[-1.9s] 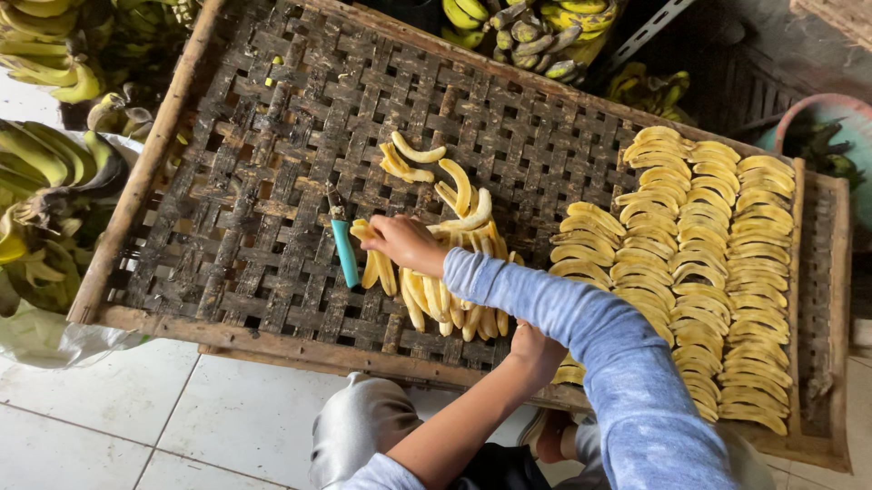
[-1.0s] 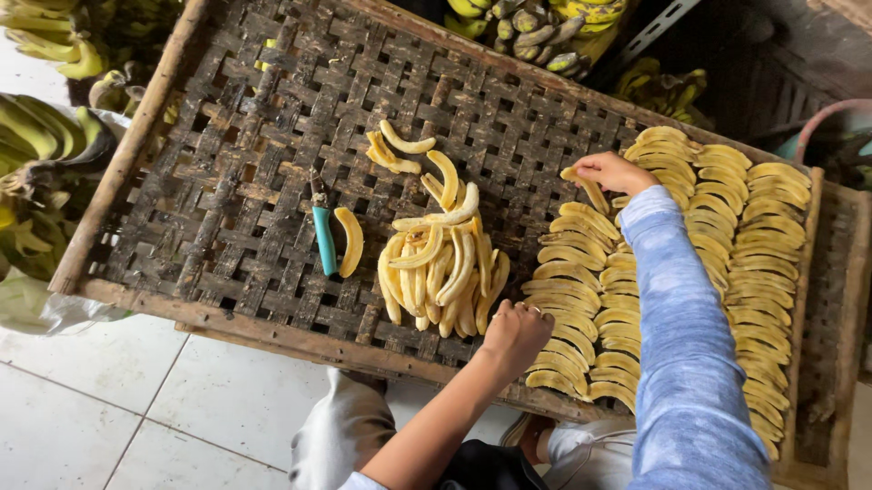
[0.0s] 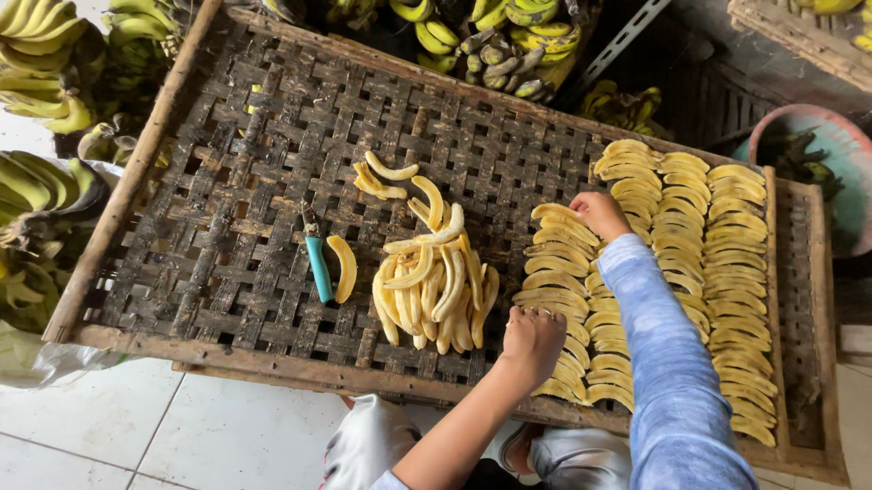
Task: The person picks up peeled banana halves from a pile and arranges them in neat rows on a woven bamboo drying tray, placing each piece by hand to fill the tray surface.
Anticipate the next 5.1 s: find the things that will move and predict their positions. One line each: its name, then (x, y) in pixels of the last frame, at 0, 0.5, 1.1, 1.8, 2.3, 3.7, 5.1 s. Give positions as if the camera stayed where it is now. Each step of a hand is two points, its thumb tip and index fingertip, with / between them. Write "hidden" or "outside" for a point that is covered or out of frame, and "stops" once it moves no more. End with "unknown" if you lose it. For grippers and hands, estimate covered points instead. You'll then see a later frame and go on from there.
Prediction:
peeled banana half: (416, 272) (417, 279) (458, 224) (565, 207) hidden (568, 213) (568, 213)
left hand: (544, 344)/(549, 321) (529, 361)/(527, 347) (520, 373)/(522, 351) (527, 372)/(529, 350) (536, 375)/(536, 347) (518, 374)/(517, 350) (529, 377)/(528, 346)
right hand: (567, 210)/(563, 202) (434, 268)/(426, 259) (467, 226)/(475, 218) (563, 204)/(560, 193) (507, 206)/(506, 201) (556, 188)/(549, 189) (424, 193)/(432, 188)

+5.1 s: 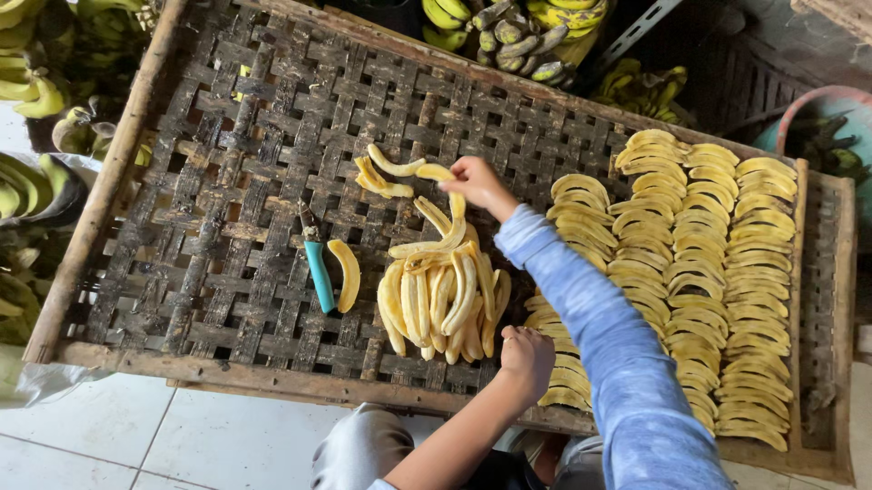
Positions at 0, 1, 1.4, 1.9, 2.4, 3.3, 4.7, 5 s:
curved peeled banana half: (448, 184) (577, 172) stops
short peeled banana piece: (368, 169) (368, 169) (368, 169) (364, 165) (601, 166) (620, 181) stops
left hand: (533, 368)/(533, 336) (525, 367)/(523, 335) (536, 369)/(534, 331) (576, 358)/(570, 323) (536, 385)/(536, 340) (540, 384)/(541, 337) (552, 383)/(544, 353) (548, 389)/(538, 360)
right hand: (427, 180)/(435, 175) (568, 162)/(567, 157) (542, 144)/(534, 137) (339, 168)/(348, 135) (597, 150)/(608, 144) (613, 154)/(616, 150) (488, 240)/(490, 226) (518, 263)/(513, 251)

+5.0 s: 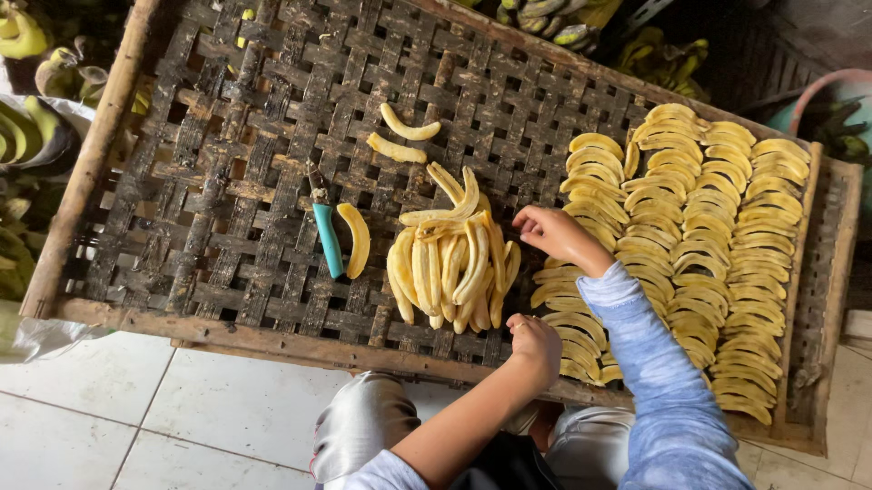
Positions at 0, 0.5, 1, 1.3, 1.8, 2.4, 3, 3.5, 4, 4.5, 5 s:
straight peeled banana piece: (395, 150) (395, 150) (383, 142) (439, 154) (523, 176) (528, 188) stops
slender peeled banana half: hidden hidden hidden hidden hidden hidden (506, 204) (505, 197) (462, 161) stops
long peeled banana half: (476, 264) (476, 264) (476, 264) (476, 264) (476, 264) (480, 272) (502, 251) (495, 247) (498, 246) (478, 166) (449, 128)
right hand: (521, 235)/(517, 224) (433, 160)/(431, 148) (391, 141)/(362, 111) (445, 160)/(439, 137) (509, 192)/(512, 183) (463, 242)/(467, 221) (524, 235)/(523, 220) (485, 173)/(479, 158) (489, 236)/(501, 207) (457, 160)/(459, 139) (529, 143)/(532, 131)

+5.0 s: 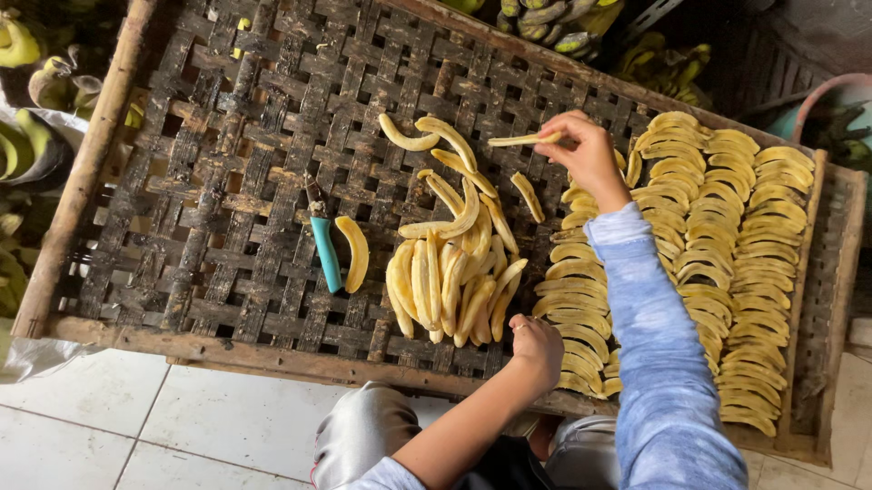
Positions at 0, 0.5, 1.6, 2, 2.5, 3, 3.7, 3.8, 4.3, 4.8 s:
short peeled banana piece: (634, 167) (633, 165) (486, 149) (486, 149) (486, 149) (486, 149) (484, 146) (482, 142) (653, 152) (642, 164)
thin peeled banana half: (525, 139) (529, 186) (529, 181) (617, 141) (628, 140) (624, 152) stops
left hand: (542, 368)/(539, 332) (531, 359)/(528, 329) (534, 359)/(532, 324) (530, 364)/(530, 323) (525, 360)/(524, 326) (522, 356)/(524, 319) (528, 355)/(526, 322) (527, 361)/(526, 325) (529, 353)/(528, 322) (525, 344)/(525, 322)
right hand: (529, 150)/(533, 138) (610, 153)/(645, 142) (513, 187)/(529, 171) (609, 136)/(611, 124) (612, 118)/(609, 107) (614, 140)/(617, 127) (473, 144)/(489, 132) (463, 142)/(479, 132) (637, 137)/(660, 128) (644, 147)/(653, 141)

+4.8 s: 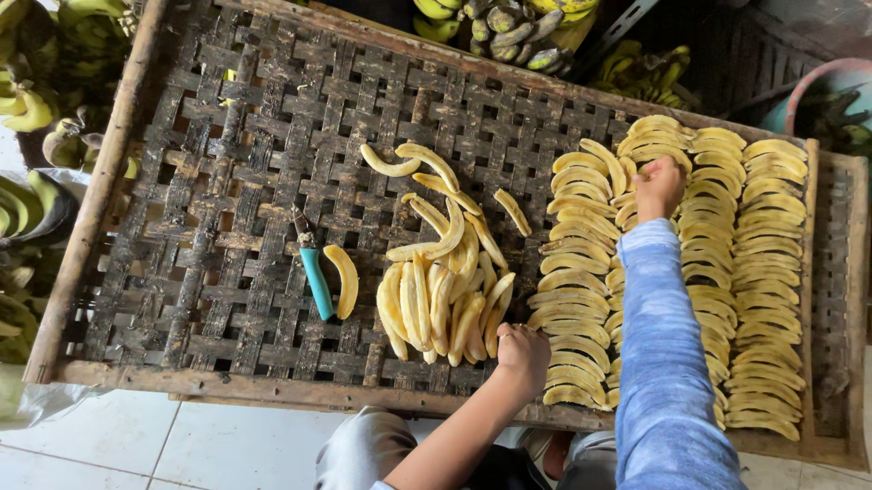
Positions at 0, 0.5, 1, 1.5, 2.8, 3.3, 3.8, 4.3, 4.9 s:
long peeled banana half: (433, 161) (433, 161) (433, 161) (433, 161) (433, 161) (433, 161) (430, 159) (432, 144) (596, 123)
pale curved banana half: (451, 235) (451, 235) (451, 235) (453, 243) (587, 140) stops
right hand: (631, 154)/(639, 148) (582, 149)/(584, 138) (506, 211)/(512, 200) (464, 245)/(458, 231) (586, 119)/(584, 109) (515, 183)/(514, 176) (443, 192)/(461, 181) (435, 148)/(448, 133) (602, 110)/(599, 98)

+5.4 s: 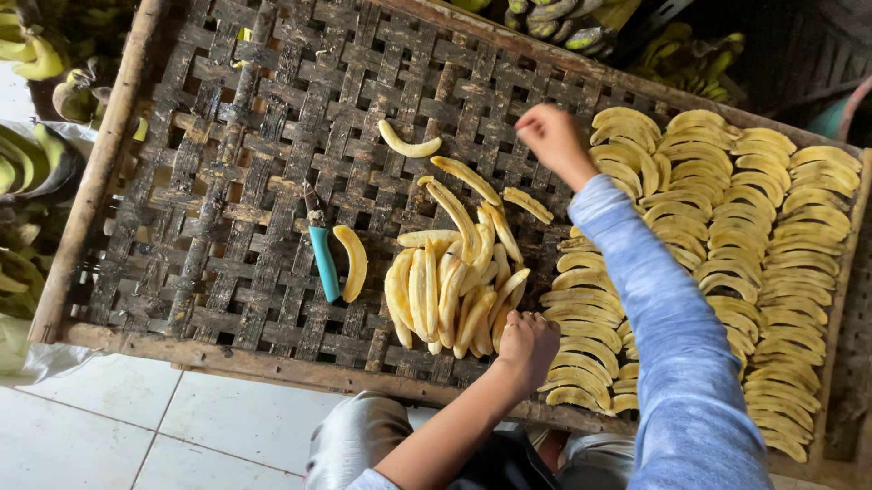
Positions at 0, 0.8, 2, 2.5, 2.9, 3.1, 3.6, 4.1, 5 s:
slender peeled banana half: (467, 177) (601, 89) (652, 84) stops
left hand: (533, 356)/(540, 326) (523, 353)/(529, 327) (545, 334)/(552, 317) (550, 358)/(555, 341) (535, 339)/(537, 327) (524, 309)/(521, 291) (515, 263)/(513, 241) (441, 234)/(447, 217) (538, 340)/(537, 333)
right hand: (517, 128)/(517, 124) (624, 79)/(614, 69) (631, 303)/(629, 278) (614, 312)/(617, 292) (571, 306)/(574, 285) (576, 319)/(577, 299) (539, 248)/(539, 233) (485, 291)/(487, 275) (597, 171)/(614, 156)

